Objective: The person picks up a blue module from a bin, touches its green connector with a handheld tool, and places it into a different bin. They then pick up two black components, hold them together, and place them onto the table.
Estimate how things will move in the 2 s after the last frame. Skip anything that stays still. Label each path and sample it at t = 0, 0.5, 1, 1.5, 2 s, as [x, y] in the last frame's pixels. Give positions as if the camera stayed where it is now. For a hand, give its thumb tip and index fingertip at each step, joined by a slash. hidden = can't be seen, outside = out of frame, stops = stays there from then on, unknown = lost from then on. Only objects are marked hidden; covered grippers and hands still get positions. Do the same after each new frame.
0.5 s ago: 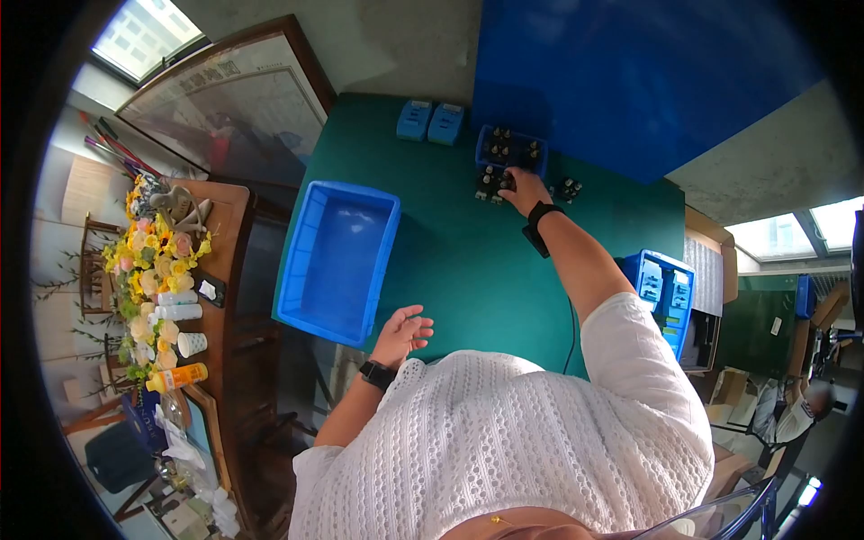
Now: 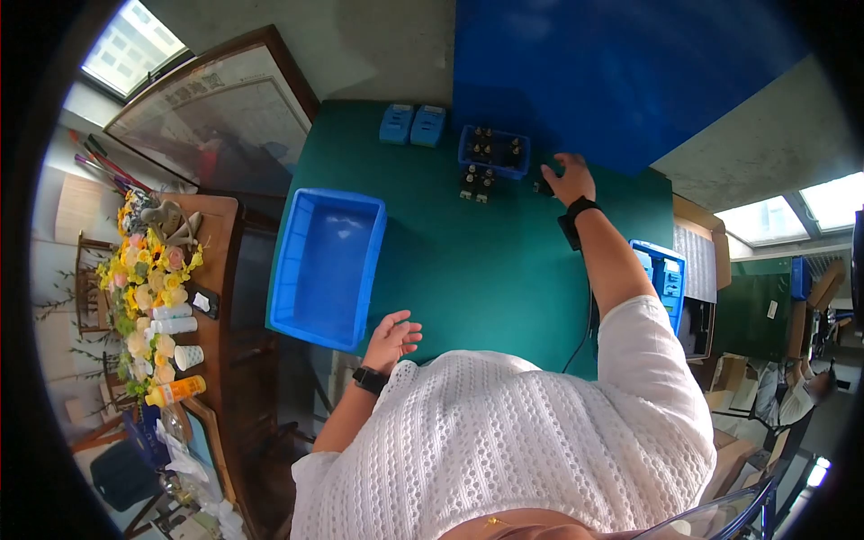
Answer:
black electrical component with metal terminals: [545, 186] [546, 198] [516, 195] [501, 191] [502, 189]
right hand: [542, 169]/[555, 157] [546, 199]/[547, 179] [515, 198]/[522, 179] [503, 194]/[509, 172] [503, 193]/[509, 169]

